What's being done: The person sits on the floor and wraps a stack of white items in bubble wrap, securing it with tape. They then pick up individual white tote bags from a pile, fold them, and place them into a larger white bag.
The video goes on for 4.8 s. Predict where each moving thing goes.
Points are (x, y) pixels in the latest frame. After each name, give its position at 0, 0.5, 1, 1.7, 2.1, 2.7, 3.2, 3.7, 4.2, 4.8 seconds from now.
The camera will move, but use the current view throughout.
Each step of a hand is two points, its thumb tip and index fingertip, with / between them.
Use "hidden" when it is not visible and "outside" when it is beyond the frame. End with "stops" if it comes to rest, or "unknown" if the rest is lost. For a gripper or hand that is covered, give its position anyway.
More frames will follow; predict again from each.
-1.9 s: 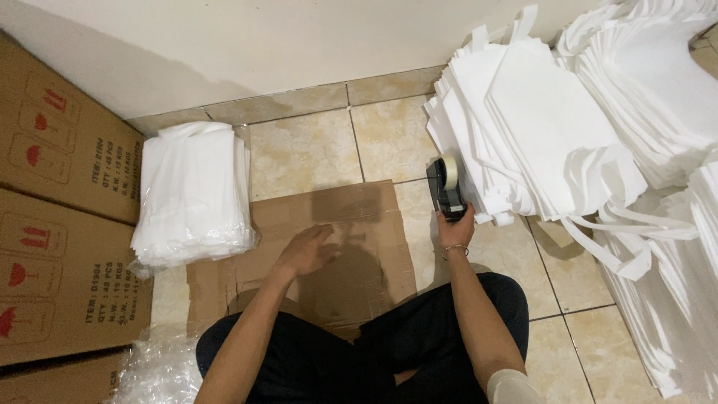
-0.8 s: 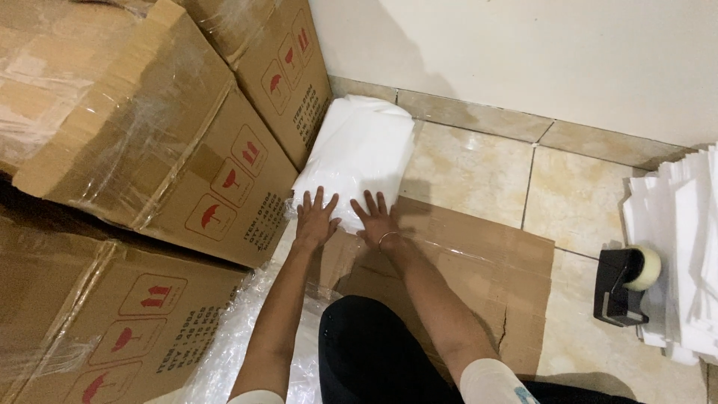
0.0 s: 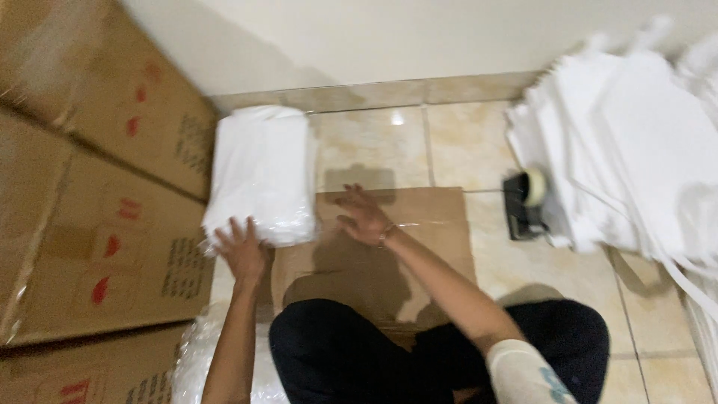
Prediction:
white tote bag: (656, 146) (656, 146) (656, 146) (650, 151) (702, 128) (501, 97) (413, 191) stops
left hand: (263, 242)/(248, 220) (496, 196)/(492, 173) (600, 180)/(571, 162) (609, 171)/(593, 173) (693, 112)/(685, 115) (543, 105)/(531, 90) (398, 247)/(392, 222) (403, 249)/(397, 222) (504, 224)/(500, 208) (613, 200)/(586, 188)
right hand: (338, 222)/(335, 201) (624, 180)/(637, 165) (662, 221)/(681, 200) (644, 224)/(649, 209) outside (496, 194)/(490, 182) (423, 245)/(420, 253) (427, 263)/(440, 249) (627, 208)/(659, 191) (643, 223)/(638, 223)

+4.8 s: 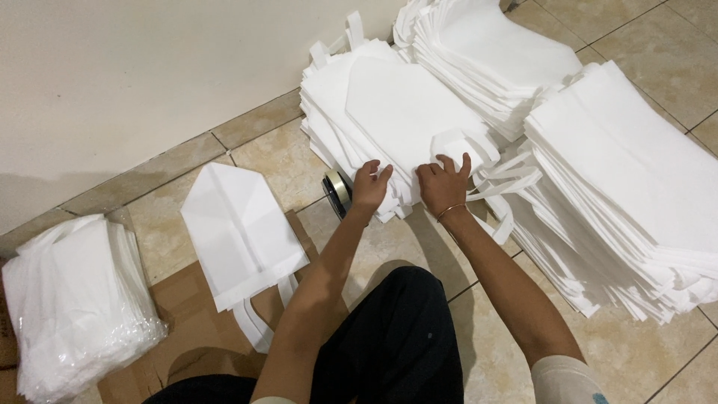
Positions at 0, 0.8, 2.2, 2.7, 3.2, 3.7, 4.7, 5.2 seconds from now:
white tote bag: (409, 118) (402, 124) (244, 232) (244, 230) (232, 232) stops
white tote bag: hidden hidden (416, 121) (416, 121) (416, 121) (416, 121) (416, 123) (257, 133)
left hand: (391, 166)/(378, 163) (380, 159)/(370, 157) (222, 260)/(207, 250) (214, 260)/(200, 253) (261, 240)/(257, 230) (400, 177)/(390, 168) (396, 164)/(385, 164) (239, 186)/(264, 184)
right hand: (422, 173)/(422, 173) (436, 153)/(432, 149) (294, 287)/(295, 285) (299, 279)/(303, 277) (316, 245)/(320, 234) (411, 193)/(431, 156) (433, 151)/(444, 154) (320, 177)/(331, 183)

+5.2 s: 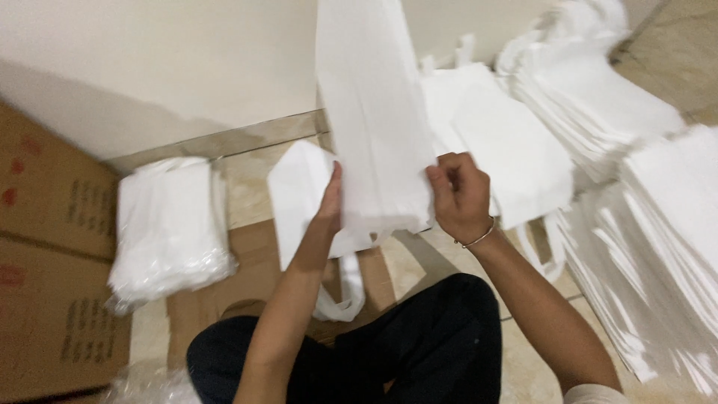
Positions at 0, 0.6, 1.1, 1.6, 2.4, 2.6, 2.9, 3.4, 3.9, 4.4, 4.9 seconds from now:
white tote bag: (376, 118) (317, 214) (314, 204) (315, 204) (322, 203) (322, 203) (322, 203) (322, 203) hidden hidden hidden
white tote bag: (510, 151) (510, 151) (510, 151) (510, 151) (510, 151) (510, 151) (516, 146) (472, 111) (321, 177) (315, 206) (315, 205)
left hand: (342, 161)/(355, 168) (302, 248)/(283, 235) (288, 233)/(274, 223) (291, 238)/(281, 227) (440, 208)/(435, 197) (480, 195)/(472, 187) (482, 193)/(468, 186) (432, 147)/(428, 140) (288, 196)/(274, 187) (282, 226)/(272, 214) (308, 224)/(294, 217)
right hand: (435, 163)/(442, 171) (366, 236)/(369, 240) (343, 275)/(373, 247) (351, 274)/(363, 254) (496, 203)/(514, 183) (493, 208)/(511, 183) (517, 196)/(519, 183) (556, 173)/(553, 159) (366, 231)/(367, 225) (348, 274)/(348, 266) (349, 270)/(361, 272)

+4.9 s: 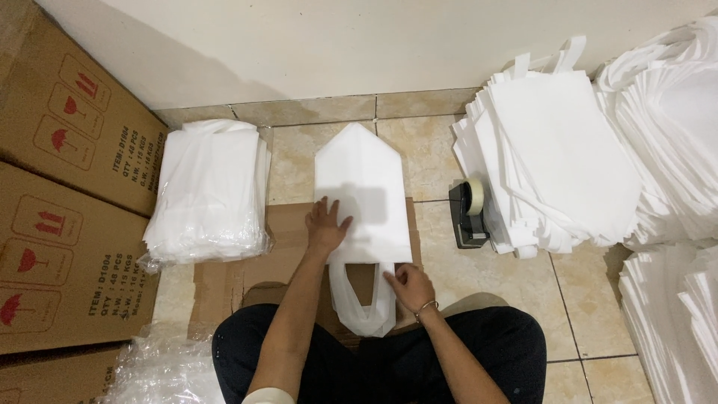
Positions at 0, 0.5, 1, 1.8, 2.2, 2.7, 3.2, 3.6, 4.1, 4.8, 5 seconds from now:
white tote bag: (564, 146) (564, 146) (564, 146) (624, 157) (618, 168) (437, 117) (358, 197) (361, 195) stops
left hand: (350, 215)/(336, 203) (398, 216)/(388, 202) (521, 209)/(511, 200) (544, 262)/(538, 189) (526, 204)/(531, 200) (343, 50)/(299, 18) (327, 225)/(318, 210) (329, 223)/(314, 211) (347, 227)/(329, 211) (443, 209)/(435, 197) (499, 203)/(490, 194)
right hand: (385, 272)/(396, 275) (436, 246)/(444, 230) (539, 213)/(563, 192) (665, 191)/(659, 183) (706, 189)/(691, 159) (478, 235)/(474, 228) (394, 250)/(395, 251) (381, 278)/(383, 272) (385, 253)/(391, 238) (522, 200)/(535, 194) (582, 207)/(610, 205)

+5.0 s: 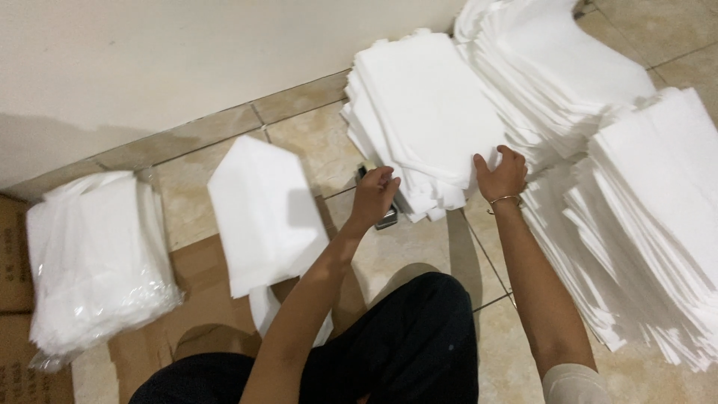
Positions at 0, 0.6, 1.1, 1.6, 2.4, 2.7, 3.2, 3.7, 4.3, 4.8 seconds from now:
white tote bag: (430, 103) (443, 104) (433, 109) (431, 84) (184, 270) (204, 176) (244, 206) (243, 213) (268, 204) (268, 204)
left hand: (398, 179)/(390, 172) (427, 180)/(412, 166) (402, 136)/(344, 121) (378, 63)/outside (108, 98)/(151, 70) (132, 224)/(192, 206) (251, 259)/(244, 251) (245, 265)/(230, 257) (317, 214)/(308, 201) (431, 171)/(413, 156)
right hand: (475, 158)/(498, 149) (481, 160)/(490, 163) (428, 168)/(434, 166) (414, 175)/(433, 156) (322, 268)/(313, 247) (306, 216)/(309, 206) (313, 230)/(332, 216) (315, 263)/(330, 232) (417, 182)/(425, 171) (488, 169)/(503, 166)

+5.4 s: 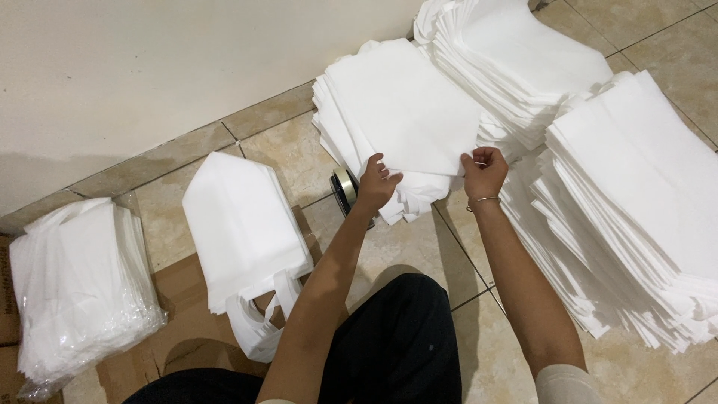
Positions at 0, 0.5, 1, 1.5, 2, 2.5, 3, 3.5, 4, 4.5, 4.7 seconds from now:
white tote bag: (409, 110) (404, 112) (394, 116) (394, 97) (401, 107) (227, 186) (240, 225) (237, 222) stops
left hand: (401, 174)/(380, 157) (384, 124)/(379, 75) (361, 89)/(361, 52) (354, 40)/(383, 24) (356, 100)/(262, 41) (218, 240)/(200, 222) (229, 262)/(208, 255) (223, 260)/(200, 250) (292, 220)/(274, 197) (380, 165)/(356, 157) (377, 166)/(355, 158)
right hand: (465, 155)/(475, 151) (416, 190)/(422, 176) (430, 170)/(442, 157) (564, 160)/(588, 139) (427, 170)/(427, 156) (298, 212)/(289, 216) (289, 288)/(288, 286) (295, 288)/(306, 286) (412, 168)/(417, 167) (431, 152)/(465, 139) (438, 150)/(472, 133)

